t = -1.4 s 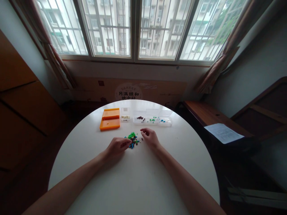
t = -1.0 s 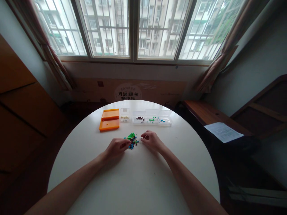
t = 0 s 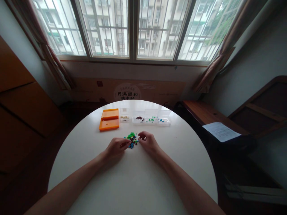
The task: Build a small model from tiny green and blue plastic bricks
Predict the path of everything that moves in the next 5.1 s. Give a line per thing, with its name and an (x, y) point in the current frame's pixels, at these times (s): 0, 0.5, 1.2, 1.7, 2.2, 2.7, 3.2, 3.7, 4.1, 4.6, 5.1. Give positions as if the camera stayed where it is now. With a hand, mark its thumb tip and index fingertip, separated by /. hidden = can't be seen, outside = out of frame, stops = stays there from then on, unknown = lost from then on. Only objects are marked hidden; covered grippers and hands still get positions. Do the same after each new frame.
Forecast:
tiny dark brown brick piece: (139, 138) (133, 140) stops
right hand: (140, 139)/(138, 137) (134, 142)/(133, 140) (133, 144)/(132, 141) stops

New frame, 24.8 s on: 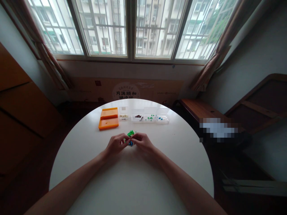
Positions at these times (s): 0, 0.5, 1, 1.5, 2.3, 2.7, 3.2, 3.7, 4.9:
tiny dark brown brick piece: (130, 139) (130, 139) (130, 139) (130, 139) (131, 139) (130, 139) (130, 139) (131, 139) (143, 126)
left hand: (129, 141)/(129, 141) (129, 141)/(129, 141) (129, 141)/(129, 142) (129, 141)/(129, 142) (129, 141)/(129, 142) (129, 141)/(129, 141) (129, 141)/(129, 141) (129, 141)/(129, 141) (127, 138)/(122, 145)
right hand: (131, 140)/(131, 139) (131, 140)/(131, 140) (131, 140)/(131, 140) (131, 140)/(131, 139) (131, 140)/(131, 139) (131, 141)/(130, 139) (131, 140)/(131, 140) (131, 140)/(131, 140) (143, 126)/(143, 127)

